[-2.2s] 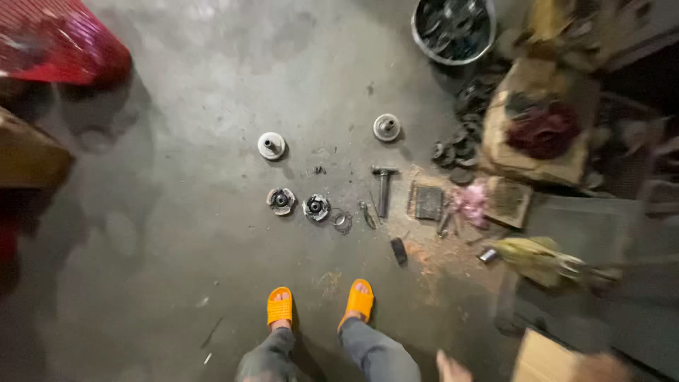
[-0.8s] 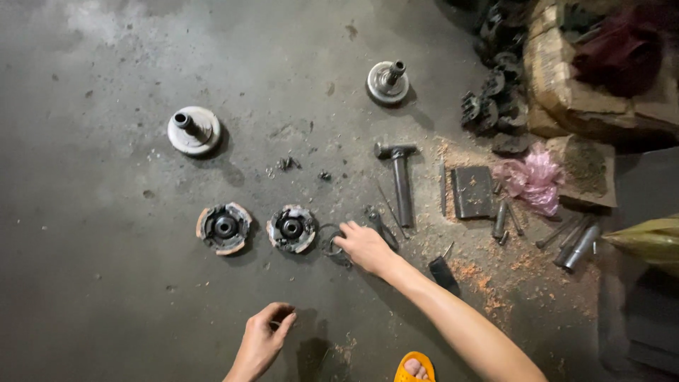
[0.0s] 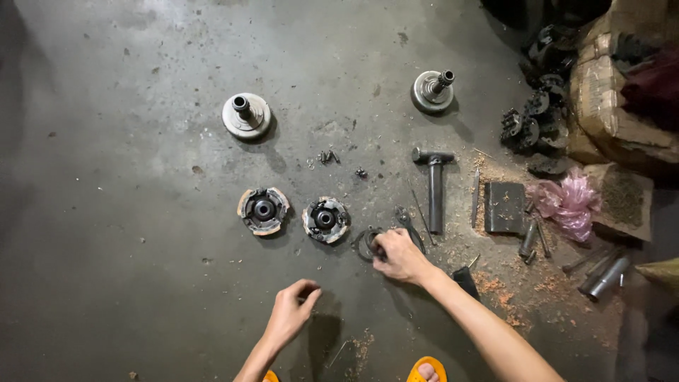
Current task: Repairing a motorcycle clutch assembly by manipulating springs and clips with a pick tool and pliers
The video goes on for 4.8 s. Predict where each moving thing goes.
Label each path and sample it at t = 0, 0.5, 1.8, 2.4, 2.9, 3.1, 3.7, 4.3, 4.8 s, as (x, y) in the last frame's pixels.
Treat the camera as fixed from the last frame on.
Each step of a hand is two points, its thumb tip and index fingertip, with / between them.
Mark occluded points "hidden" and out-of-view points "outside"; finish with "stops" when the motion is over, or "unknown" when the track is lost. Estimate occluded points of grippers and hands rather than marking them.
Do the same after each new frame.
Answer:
stack of thin metal retaining rings: (370, 244) (348, 263) (201, 210) stops
dark steel chisel-like pry tool: (475, 199) (475, 199) (473, 186) (476, 179) (374, 249) (361, 247) (353, 239) (348, 243) (369, 252)
left hand: (318, 295)/(319, 290) (347, 282)/(342, 235) (268, 247)/(256, 215) (341, 247)/(312, 204) (338, 255)/(320, 209) (338, 254)/(316, 210) (343, 247)/(314, 208) (339, 245)/(314, 208) (343, 257)/(322, 211)
right hand: (376, 260)/(377, 252) (364, 267)/(360, 258) (474, 198)/(477, 205) (467, 190)/(478, 189) (376, 255)/(366, 242) (364, 254)/(353, 246) (355, 244)/(352, 244) (350, 246)/(344, 239) (372, 258)/(366, 249)

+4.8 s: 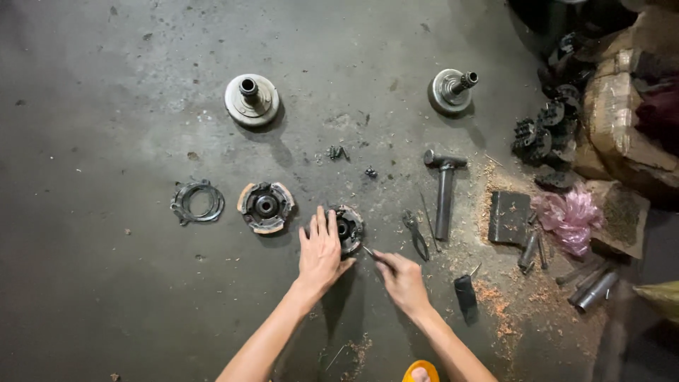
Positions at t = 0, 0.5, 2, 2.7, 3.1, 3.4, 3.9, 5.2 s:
dark steel chisel-like pry tool: (378, 259) (365, 246) (373, 250) (361, 243) (361, 249) (359, 245) (379, 255) (369, 248)
left hand: (348, 261)/(330, 213) (351, 256)/(327, 211) (345, 258)/(326, 211) (348, 254)/(324, 210) (348, 251)/(328, 210) (348, 250)/(327, 209) (338, 248)/(345, 215) (358, 250)/(335, 207)
right hand: (381, 266)/(374, 256) (372, 249)/(363, 248) (374, 256)/(369, 247) (359, 250)/(358, 249) (357, 251)/(356, 251) (357, 250)/(356, 249) (373, 256)/(370, 248) (368, 250)/(365, 248)

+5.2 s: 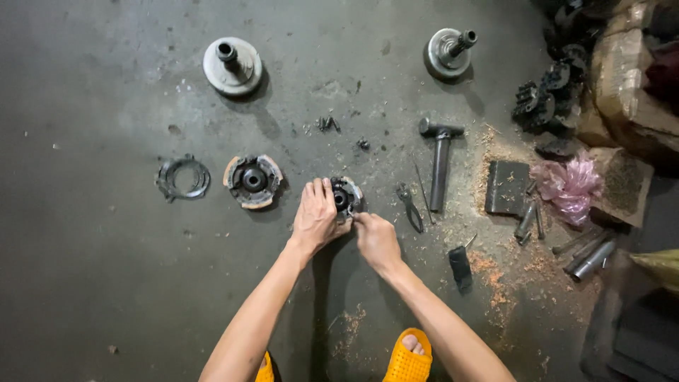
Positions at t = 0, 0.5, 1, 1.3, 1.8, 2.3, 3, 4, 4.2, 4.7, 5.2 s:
grey three-shoe clutch assembly: (341, 198) (340, 195) (340, 196) (341, 196) (338, 192) (339, 193) (338, 192) (324, 202) stops
dark steel chisel-like pry tool: (360, 219) (372, 225) (361, 208) (358, 213) (367, 219) (356, 215) (347, 206) (381, 250) stops
thin metal pick rod: (424, 193) (424, 193) (424, 193) (424, 193) (424, 193) (424, 193) (424, 193) (421, 176) (403, 184) (356, 205) (348, 205)
left hand: (350, 222)/(325, 178) (346, 223)/(325, 178) (343, 216)/(325, 176) (347, 223)/(324, 177) (343, 219)/(322, 176) (343, 219)/(322, 175) (346, 217)/(321, 174) (322, 230)/(312, 179) (322, 227)/(311, 178) (329, 213)/(330, 203) (324, 214)/(331, 199)
right hand: (359, 221)/(356, 220) (368, 225)/(365, 216) (358, 216)/(359, 216) (356, 218)/(356, 218) (363, 217)/(360, 211) (366, 217)/(360, 214) (356, 215)/(353, 212) (416, 182)/(417, 180) (419, 174)/(423, 173) (360, 207)/(363, 208) (354, 204)/(355, 204)

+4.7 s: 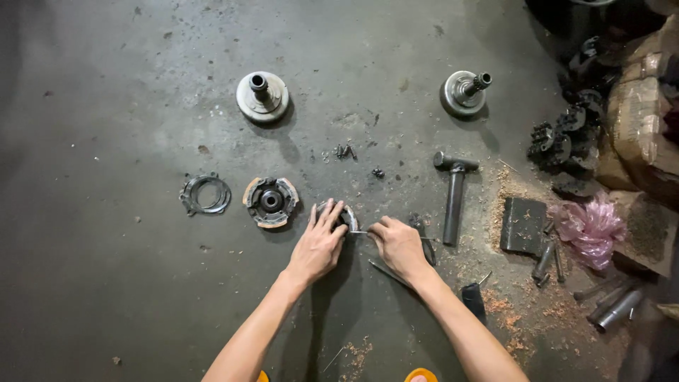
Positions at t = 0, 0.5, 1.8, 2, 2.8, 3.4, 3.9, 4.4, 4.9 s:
thin metal pick rod: (367, 232) (359, 232) (360, 235) (361, 234) (367, 227) (372, 211) (371, 220) (369, 221) (375, 220)
left hand: (341, 239)/(342, 229) (335, 240)/(343, 225) (342, 242)/(324, 211) (361, 243)/(325, 200) (347, 245)/(338, 211) (348, 246)/(339, 213) (348, 245)/(348, 219) stops
right hand: (371, 235)/(374, 236) (366, 231)/(367, 232) (362, 236)/(361, 233) (389, 215)/(390, 214) (370, 229)/(369, 231) (377, 217)/(375, 219) (372, 219)/(373, 226) stops

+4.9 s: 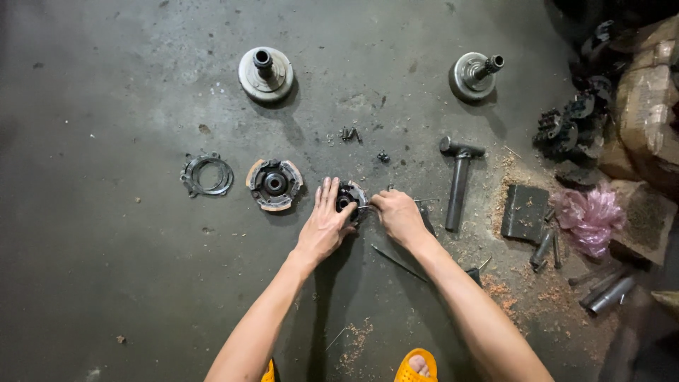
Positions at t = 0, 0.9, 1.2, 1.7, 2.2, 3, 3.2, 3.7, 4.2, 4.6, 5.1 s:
thin metal pick rod: (380, 206) (373, 208) (371, 208) (370, 208) (371, 209) (366, 217) (362, 220) (368, 227) (389, 215) (361, 209) (357, 215)
left hand: (352, 229)/(353, 204) (350, 229)/(353, 204) (351, 229)/(353, 202) (350, 231)/(346, 195) (350, 230)/(347, 182) (349, 231)/(346, 182) (350, 231)/(345, 182) (351, 230)/(347, 186) (342, 228)/(343, 178) (328, 227)/(330, 203) (328, 224)/(331, 201)
right hand: (375, 207)/(375, 208) (368, 208)/(368, 210) (370, 209)/(370, 209) (373, 210)/(371, 206) (371, 211)/(375, 209) (370, 221)/(370, 218) (366, 220)/(367, 219) (360, 231)/(360, 220) (379, 220)/(379, 207) (352, 217)/(353, 210) (350, 217)/(352, 215)

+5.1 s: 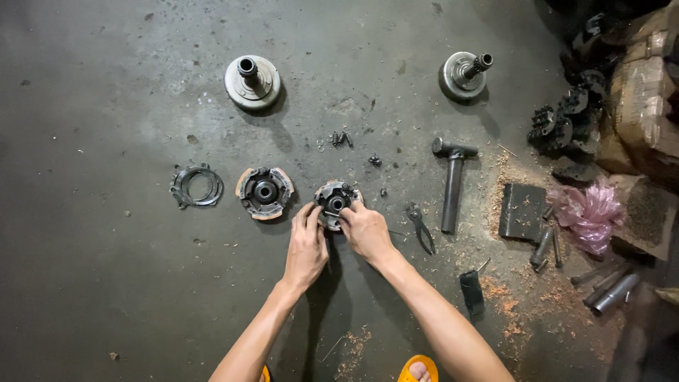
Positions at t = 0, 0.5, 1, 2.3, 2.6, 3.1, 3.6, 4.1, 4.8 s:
thin metal pick rod: (350, 220) (348, 212) (360, 233) (383, 223) (383, 218) (383, 211) (359, 216) (371, 224) (368, 208)
small dark clutch spring: hidden hidden hidden (376, 222) (391, 203) (392, 187) stops
left hand: (319, 230)/(321, 207) (318, 235)/(317, 213) (340, 233)/(337, 183) (352, 226)/(355, 216) (363, 223)/(348, 202) (340, 241)/(351, 189) (352, 236)/(327, 191) (348, 238)/(329, 193) (349, 233)/(344, 205)
right hand: (343, 222)/(345, 220) (349, 214)/(358, 208) (363, 237)/(363, 239) (382, 220)/(373, 221) (388, 205)/(390, 202) (388, 220)/(382, 211) (368, 218)/(366, 218) (370, 223)/(368, 225) (370, 207)/(368, 209)

